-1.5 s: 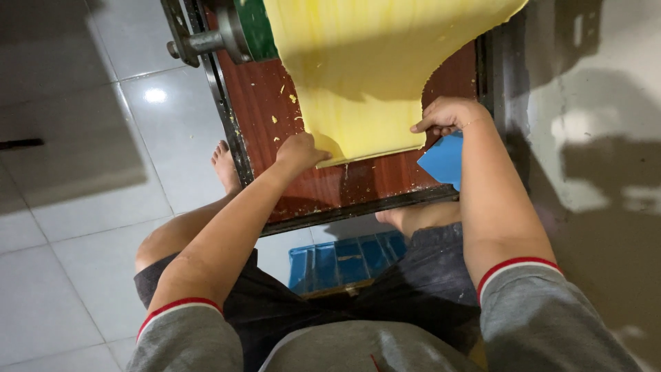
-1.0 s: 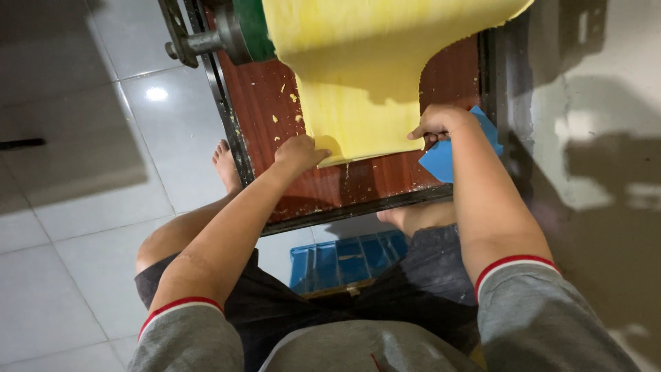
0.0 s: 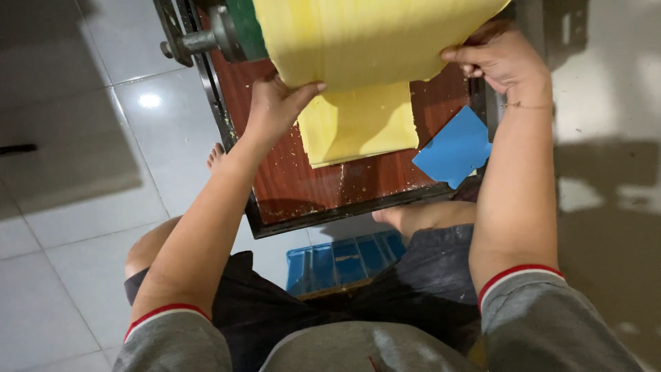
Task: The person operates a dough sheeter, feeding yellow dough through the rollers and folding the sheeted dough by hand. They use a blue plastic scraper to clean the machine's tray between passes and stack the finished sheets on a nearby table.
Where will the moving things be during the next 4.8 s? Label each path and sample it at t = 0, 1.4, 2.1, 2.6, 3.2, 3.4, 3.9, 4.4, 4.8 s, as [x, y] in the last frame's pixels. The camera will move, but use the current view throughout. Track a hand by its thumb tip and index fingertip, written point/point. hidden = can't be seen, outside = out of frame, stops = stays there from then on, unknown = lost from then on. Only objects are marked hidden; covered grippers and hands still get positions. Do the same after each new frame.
yellow dough sheet: [362, 64] [360, 78] [359, 74] [362, 69] [360, 79] [361, 81] [355, 98] [359, 106] [360, 107]
left hand: [321, 88]/[317, 82] [321, 147]/[303, 152] [319, 142]/[289, 130] [314, 72]/[313, 66] [327, 113]/[283, 129] [326, 121]/[304, 129] [300, 129]/[300, 129] [330, 115]/[302, 120] [338, 124]/[308, 127]
right hand: [443, 57]/[448, 52] [409, 122]/[424, 120] [407, 126]/[431, 129] [460, 33]/[460, 23] [420, 85]/[415, 52] [412, 96]/[406, 68] [414, 78]/[409, 77] [374, 99]/[412, 74] [364, 94]/[408, 69]

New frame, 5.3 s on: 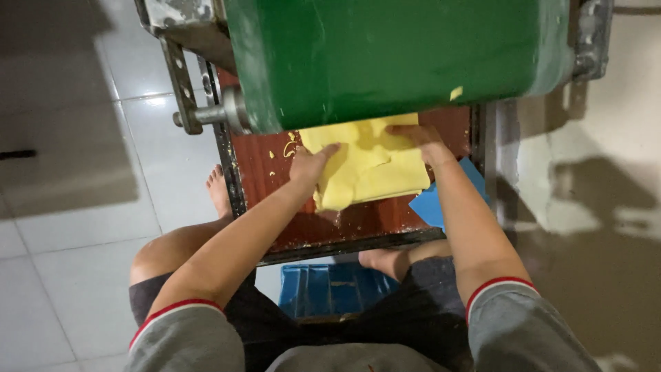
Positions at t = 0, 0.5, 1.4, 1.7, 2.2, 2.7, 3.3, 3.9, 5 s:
yellow dough sheet: [364, 159] [362, 158] [376, 196] [382, 211] [336, 333] [155, 367] outside hidden hidden
left hand: [341, 148]/[319, 157] [331, 148]/[316, 149] [325, 136]/[317, 141] [319, 145]/[314, 146] [237, 370]/[220, 371] outside outside unknown
right hand: [380, 132]/[394, 132] [381, 125]/[396, 126] [386, 127]/[401, 132] [400, 142]/[417, 144] [339, 319]/[373, 318] outside/[176, 343] unknown

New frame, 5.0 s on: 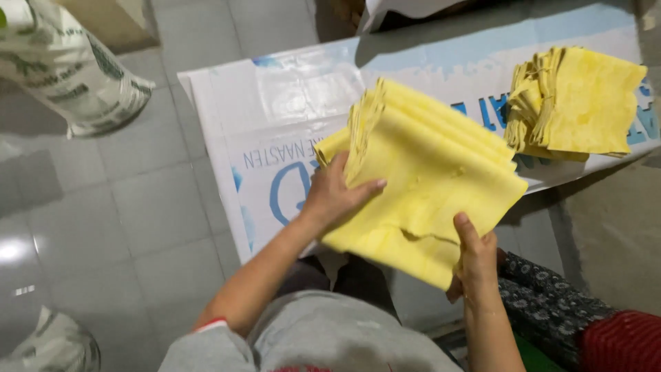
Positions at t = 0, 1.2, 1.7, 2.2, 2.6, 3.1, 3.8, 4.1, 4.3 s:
yellow dough sheet: [423, 181] [353, 153] [353, 153] hidden hidden hidden hidden hidden hidden
left hand: [384, 183]/[352, 156] [317, 309]/[308, 308] outside outside outside outside outside outside outside

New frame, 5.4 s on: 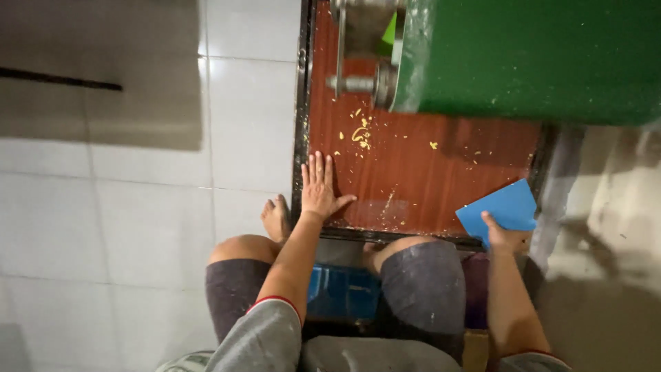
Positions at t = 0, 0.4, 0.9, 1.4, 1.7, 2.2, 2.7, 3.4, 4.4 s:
blue plastic scraper: [500, 212] [494, 210] [453, 136] [395, 99] [358, 75] [388, 176] [401, 147] [501, 123] [430, 157]
left hand: [356, 201]/[328, 156] [370, 211]/[340, 166] [355, 225]/[331, 169] stops
right hand: [484, 213]/[530, 232] [495, 212]/[510, 215] [452, 170]/[454, 165] [464, 117]/[466, 119] [384, 99]/[370, 93] [402, 178]/[383, 181] [408, 160]/[397, 148] [499, 142]/[499, 140] [430, 181]/[428, 165]

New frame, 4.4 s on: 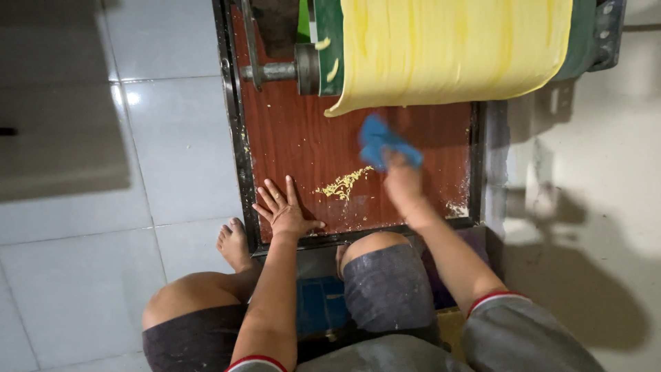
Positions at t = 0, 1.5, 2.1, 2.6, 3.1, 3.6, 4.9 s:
yellow dough sheet: [449, 52] [449, 52] [449, 52] [423, 82] [405, 77] [393, 75] [387, 82]
blue plastic scraper: [386, 145] [443, 183] [388, 199] [428, 190] [405, 144] [447, 181] [467, 185]
bunch of yellow dough scraps: [343, 184] [343, 184] [385, 183] [411, 183] [367, 123] [367, 123] hidden
left hand: [324, 228]/[286, 177] [330, 220]/[301, 169] [385, 206]/[387, 184] [326, 158]/[321, 162] [329, 171]/[324, 173] [308, 167]/[306, 161] [341, 156]/[326, 154]
right hand: [391, 169]/[386, 154] [446, 197]/[457, 188] [376, 206]/[384, 198] [417, 199]/[424, 190] [400, 147]/[405, 141] [448, 192]/[451, 195] [417, 145]/[417, 145]

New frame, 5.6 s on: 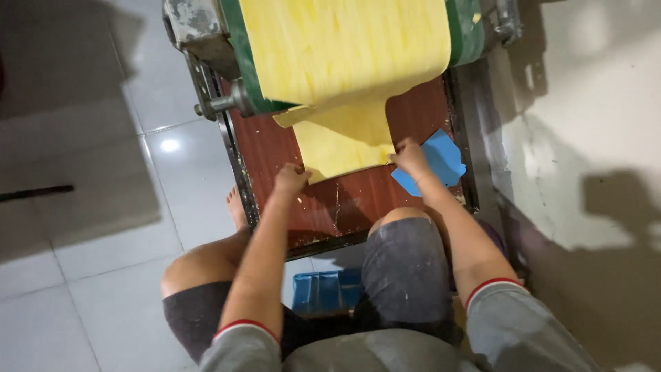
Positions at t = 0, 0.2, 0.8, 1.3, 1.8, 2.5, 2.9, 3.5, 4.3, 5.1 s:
yellow dough sheet: [346, 83] [347, 76] [349, 75] [353, 84] [358, 94] [358, 90] [356, 86] [354, 90] [359, 95] [360, 97]
left hand: [313, 176]/[302, 175] [278, 135]/[259, 119] [308, 118]/[307, 117] [312, 150]/[290, 155] [306, 144]/[295, 147] [300, 133]/[287, 113] [309, 113]/[295, 86] [314, 118]/[311, 104] [315, 144]/[299, 153] [310, 171]/[303, 163]
right hand: [388, 156]/[397, 148] [398, 113]/[414, 98] [409, 96]/[418, 101] [398, 118]/[402, 108] [399, 114]/[401, 113] [391, 97]/[405, 99] [418, 84]/[426, 84] [423, 87]/[429, 83] [399, 119]/[404, 123] [385, 144]/[398, 136]

